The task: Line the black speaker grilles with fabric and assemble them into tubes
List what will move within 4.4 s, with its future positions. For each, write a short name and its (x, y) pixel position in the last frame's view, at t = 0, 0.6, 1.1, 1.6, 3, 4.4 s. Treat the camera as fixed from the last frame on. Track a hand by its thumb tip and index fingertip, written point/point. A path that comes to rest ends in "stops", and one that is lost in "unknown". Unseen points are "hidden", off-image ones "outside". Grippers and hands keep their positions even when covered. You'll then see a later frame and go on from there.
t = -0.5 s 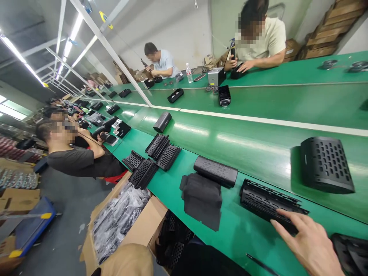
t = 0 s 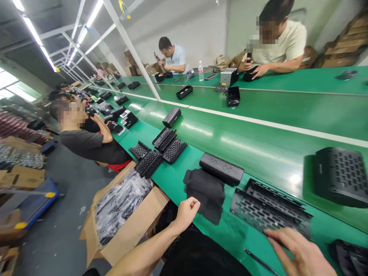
black perforated speaker grille: (267, 217) (247, 233) (253, 237) (247, 239) (252, 242) (254, 234)
black fabric sheet: (205, 195) (205, 195) (202, 194) (244, 234) (252, 241) (253, 231)
left hand: (198, 205)/(200, 211) (207, 216)/(206, 217) (190, 199)/(192, 198) (226, 215)/(224, 204) (230, 208)/(232, 204) (234, 214)/(240, 203)
right hand: (269, 234)/(265, 229) (231, 235)/(232, 233) (219, 215)/(224, 221) (266, 240)/(276, 246) (283, 254)/(291, 254) (261, 245)/(288, 236)

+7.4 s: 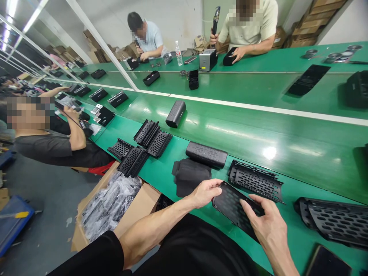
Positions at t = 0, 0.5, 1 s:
right hand: (245, 202)/(251, 199) (266, 220)/(269, 219) (269, 225)/(272, 221)

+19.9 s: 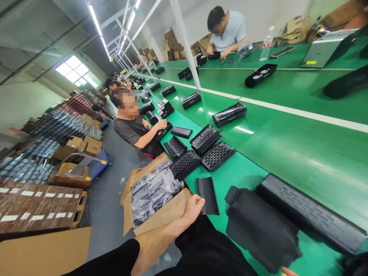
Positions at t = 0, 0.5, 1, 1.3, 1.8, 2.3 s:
black perforated speaker grille: (208, 195) (209, 196) (272, 250) (303, 272) (312, 273) outside
black fabric sheet: (208, 195) (209, 196) (272, 250) (303, 271) (312, 272) (318, 275)
left hand: (204, 201)/(202, 205) (203, 191)/(203, 195) (265, 225)/(258, 224) (264, 196)/(271, 215) (273, 220)/(278, 216) (276, 220)/(284, 217)

